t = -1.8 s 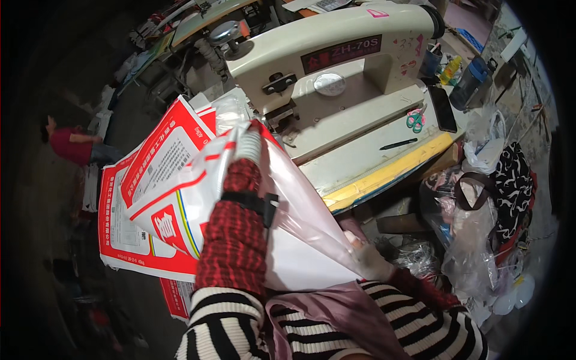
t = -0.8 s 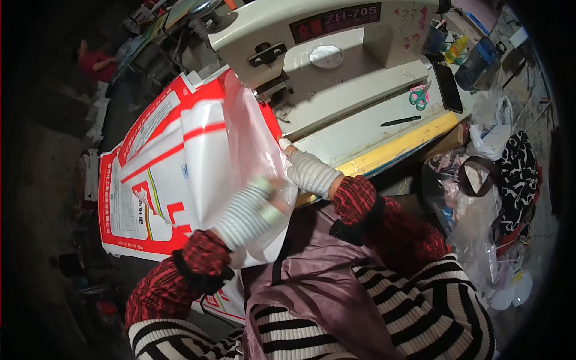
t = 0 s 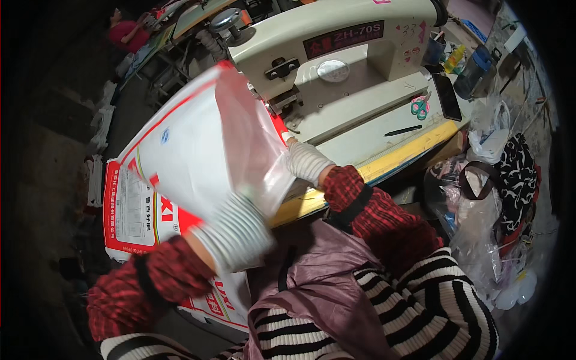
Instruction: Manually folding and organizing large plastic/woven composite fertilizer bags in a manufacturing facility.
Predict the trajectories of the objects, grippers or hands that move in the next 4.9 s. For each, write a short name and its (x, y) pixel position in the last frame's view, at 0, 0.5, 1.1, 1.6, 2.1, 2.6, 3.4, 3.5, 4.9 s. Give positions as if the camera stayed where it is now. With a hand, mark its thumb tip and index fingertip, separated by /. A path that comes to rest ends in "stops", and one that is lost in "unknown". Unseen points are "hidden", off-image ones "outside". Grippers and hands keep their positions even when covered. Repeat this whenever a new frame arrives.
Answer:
red and white woven fertilizer bag: (198, 148) (194, 147) (197, 147) (211, 187) (197, 169) (196, 173) (192, 176) (193, 175) (153, 157)
left hand: (254, 226)/(261, 223) (250, 210)/(248, 205) (279, 222)/(277, 212) (237, 176)/(246, 167) (273, 179)/(274, 181) (273, 208)/(265, 183) (296, 202)/(295, 200) (297, 203)/(297, 201) (285, 212)/(280, 203)
right hand: (289, 153)/(290, 143) (282, 150)/(285, 138) (288, 156)/(285, 132) (294, 178)/(296, 176) (290, 181)/(293, 151) (294, 226)/(286, 218) (304, 190)/(295, 186) (303, 190)/(294, 187) (229, 112)/(238, 115)

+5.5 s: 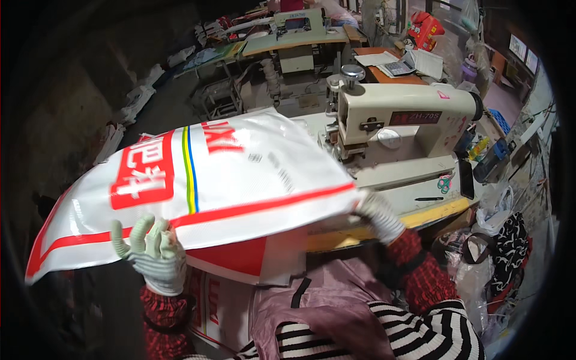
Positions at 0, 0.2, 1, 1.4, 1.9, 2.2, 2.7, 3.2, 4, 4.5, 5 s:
red and white woven fertilizer bag: (193, 184) (198, 212) (173, 284) (184, 315) (199, 297) (187, 286) stops
red and white woven fertilizer bag: (234, 256) (234, 256) (234, 256) (234, 256) (234, 256) (234, 256) (234, 256) (227, 174) (204, 176) (221, 200) (230, 201)
left hand: (165, 233)/(161, 231) (151, 267)/(130, 262) outside outside (202, 317)/(190, 317) (280, 222)/(267, 202) (282, 210)/(274, 200) (270, 208)/(268, 210) (218, 194)/(220, 194) (203, 268)/(198, 272) (166, 266)/(167, 262)
right hand: (353, 205)/(351, 207) (301, 293)/(302, 292) (272, 270)/(279, 275) (254, 284)/(260, 289) (283, 279)/(285, 276) (303, 289)/(301, 286) (306, 197)/(302, 197) (282, 200)/(289, 211) (295, 223)/(302, 229) (286, 194)/(290, 193) (295, 186)/(296, 177)

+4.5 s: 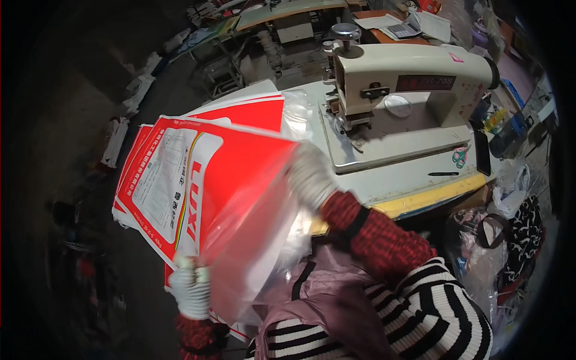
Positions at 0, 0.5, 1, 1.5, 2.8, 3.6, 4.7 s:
red and white woven fertilizer bag: (212, 193) (218, 192) (213, 196) (225, 213) (231, 165) (253, 144) (247, 174)
left hand: (204, 261)/(200, 265) (166, 262)/(168, 257) (179, 302)/(176, 294) (204, 261)/(195, 252) (267, 118)/(278, 106) (272, 142)/(273, 142) (309, 279)/(311, 268)
right hand: (290, 176)/(295, 174) (297, 169)/(297, 159) (263, 129)/(259, 130) (321, 215)/(313, 211) (345, 250)/(339, 248) (347, 209)/(345, 205) (348, 200)/(347, 183)

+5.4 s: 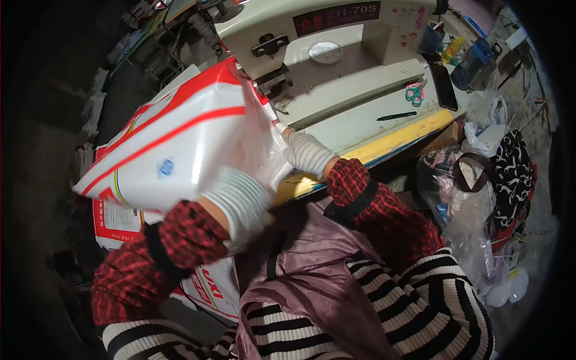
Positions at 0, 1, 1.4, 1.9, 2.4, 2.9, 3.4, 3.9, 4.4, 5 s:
red and white woven fertilizer bag: (193, 144) (196, 154) (194, 154) (191, 154) (191, 142) (193, 153) (187, 151) (195, 148) (186, 130) (194, 147)
left hand: (269, 207)/(261, 194) (258, 221)/(252, 217) (252, 210)/(249, 205) (264, 202)/(267, 189) (230, 210)/(229, 200) (302, 243)/(301, 239) (306, 245)/(302, 241) (319, 221)/(314, 214) (307, 217)/(301, 214) (255, 188)/(249, 178)
right hand: (293, 144)/(286, 127) (286, 157)/(284, 149) (287, 157)/(285, 147) (289, 153)/(287, 134) (290, 155)/(288, 146) (287, 170)/(284, 152) (290, 163)/(289, 139) (281, 153)/(281, 141) (279, 136)/(277, 119) (292, 198)/(287, 195)

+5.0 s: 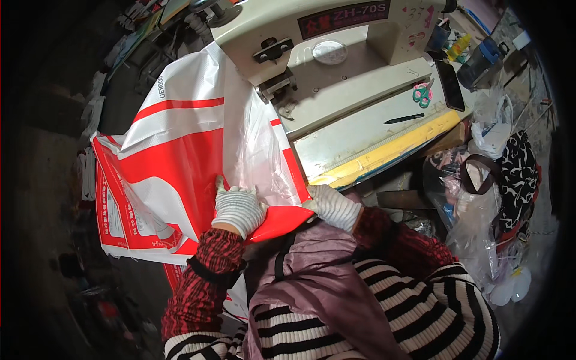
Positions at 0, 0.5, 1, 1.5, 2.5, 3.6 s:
red and white woven fertilizer bag: (193, 157) (198, 157) (195, 158) (189, 141) (114, 166) (160, 272)
left hand: (259, 197)/(252, 185) (279, 181)/(278, 165) (296, 182)/(293, 166) (307, 203)/(306, 197) (106, 197)/(119, 204) (155, 304)/(151, 301)
right hand: (298, 206)/(292, 203) (304, 213)/(297, 198) (303, 167)/(297, 165) (290, 168)/(298, 163) (269, 141)/(260, 136) (234, 218)/(217, 199)

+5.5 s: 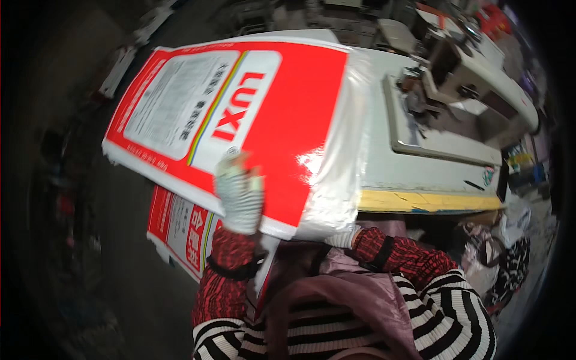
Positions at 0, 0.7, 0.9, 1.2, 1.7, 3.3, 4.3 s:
red and white woven fertilizer bag: (229, 121) (255, 106) (253, 107) (253, 106) (258, 113) (223, 160) (191, 194)
left hand: (253, 175)/(243, 161) (324, 145)/(324, 148) (321, 144)/(321, 144) (311, 129)/(305, 129) (255, 134)/(259, 139) (282, 269)/(262, 252) (133, 283)/(140, 281)
right hand: (313, 225)/(306, 214) (342, 142)/(339, 147) (336, 138)/(337, 146) (344, 143)/(346, 157) (354, 189)/(360, 180) (339, 120)/(336, 119) (374, 190)/(362, 184)

